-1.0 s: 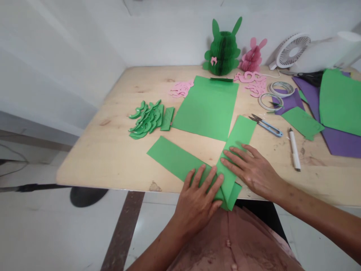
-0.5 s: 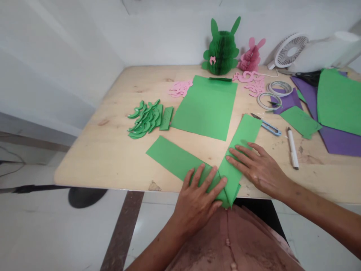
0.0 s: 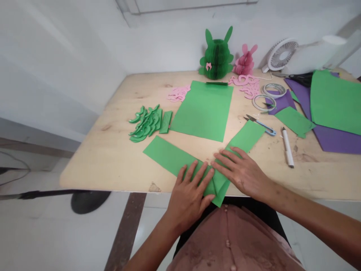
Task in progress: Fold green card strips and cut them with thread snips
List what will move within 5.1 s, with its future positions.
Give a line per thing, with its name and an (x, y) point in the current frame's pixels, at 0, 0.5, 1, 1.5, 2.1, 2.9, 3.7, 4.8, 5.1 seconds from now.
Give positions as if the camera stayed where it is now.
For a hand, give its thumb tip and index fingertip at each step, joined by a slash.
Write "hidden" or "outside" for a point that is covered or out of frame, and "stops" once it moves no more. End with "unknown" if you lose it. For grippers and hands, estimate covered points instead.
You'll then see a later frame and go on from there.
green card strip: (235, 157) (235, 155) (227, 154) (228, 154) (229, 151) (233, 150) (235, 150) stops
left hand: (214, 195)/(214, 172) (215, 195)/(216, 173) (217, 198)/(218, 175) (217, 199)/(218, 177) (219, 202)/(221, 179) (220, 202)/(223, 180) (222, 200)/(222, 177) (222, 201)/(222, 178) (223, 203)/(222, 180)
right hand: (222, 172)/(211, 164) (227, 172)/(214, 163) (228, 170)/(216, 164) (229, 172)/(216, 166) (230, 171)/(218, 164) (237, 169)/(224, 162) (234, 173)/(221, 166) (238, 171)/(225, 164) (237, 175)/(223, 167)

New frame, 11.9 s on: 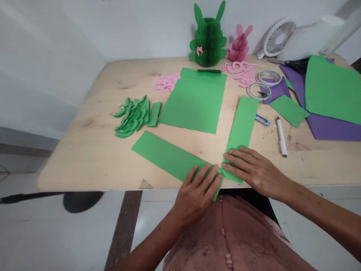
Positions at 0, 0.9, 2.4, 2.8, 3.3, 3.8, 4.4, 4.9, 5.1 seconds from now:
green card strip: (177, 164) (177, 164) (178, 164) (179, 165) (179, 174) (187, 191) (189, 186) (200, 179) (213, 145)
green card strip: (240, 138) (241, 137) (250, 135) (251, 134) (251, 139) stops
left hand: (211, 190)/(220, 178) (218, 192)/(223, 180) (217, 192)/(224, 180) (216, 191)/(224, 182) (210, 202)/(220, 197) (224, 232)/(233, 227) (182, 202)/(176, 195) (200, 171)/(191, 156) (221, 140)/(206, 120)
right hand: (237, 174)/(221, 167) (238, 174)/(222, 167) (249, 170)/(231, 164) (244, 165)/(228, 158) (247, 201)/(238, 181) (227, 208)/(223, 219) (231, 214)/(224, 224) (257, 202)/(234, 194) (262, 162)/(255, 145)

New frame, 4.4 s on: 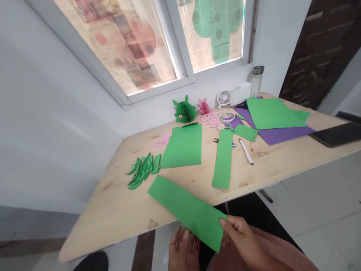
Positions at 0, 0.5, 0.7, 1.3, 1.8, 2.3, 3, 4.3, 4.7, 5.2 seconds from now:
green card strip: (187, 211) (188, 194) (187, 166) (197, 145) (194, 145) (197, 148) (202, 149) (185, 144) (181, 143) (179, 144)
green card strip: (223, 158) (223, 158) (223, 158) (221, 160) (207, 157) (205, 159) stops
blue-handled thread snips: (233, 145) (233, 145) (233, 145) (233, 145) (233, 145) (223, 142) (226, 141) (207, 143) (206, 148) (204, 151)
left hand: (185, 232)/(181, 228) (184, 186)/(180, 180) (188, 161)/(182, 153) (199, 145)/(193, 135) (195, 144)/(191, 134) (196, 143)/(192, 136) (201, 146)/(199, 140) (185, 139)/(179, 133) (180, 140)/(172, 135) (178, 140)/(170, 136)
right hand: (219, 219)/(221, 237) (227, 197)/(218, 201) (229, 169)/(223, 160) (219, 163)/(215, 157) (204, 151)/(197, 151) (226, 141)/(222, 140) (234, 142)/(232, 143) (203, 144)/(204, 145) (203, 144)/(204, 154) (200, 146)/(203, 156)

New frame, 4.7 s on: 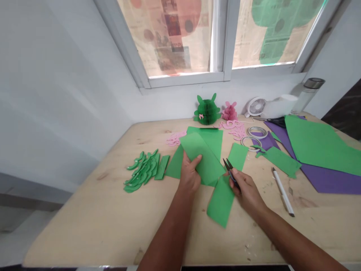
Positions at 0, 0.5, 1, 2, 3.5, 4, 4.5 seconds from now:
right hand: (232, 169)/(226, 180) (227, 172)/(226, 183) stops

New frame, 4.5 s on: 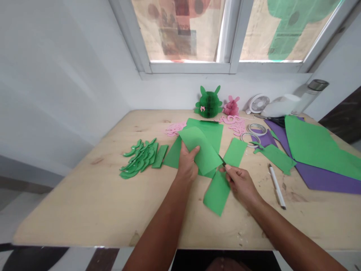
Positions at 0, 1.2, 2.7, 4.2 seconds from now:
green card strip: (200, 151) (202, 152) (204, 152) (208, 155)
left hand: (202, 146)/(190, 134) (203, 147)/(192, 135) (205, 145)/(195, 135) (209, 149)/(199, 137)
right hand: (226, 165)/(225, 178) (225, 167)/(231, 182) (227, 167)/(236, 180) (228, 166)/(225, 176)

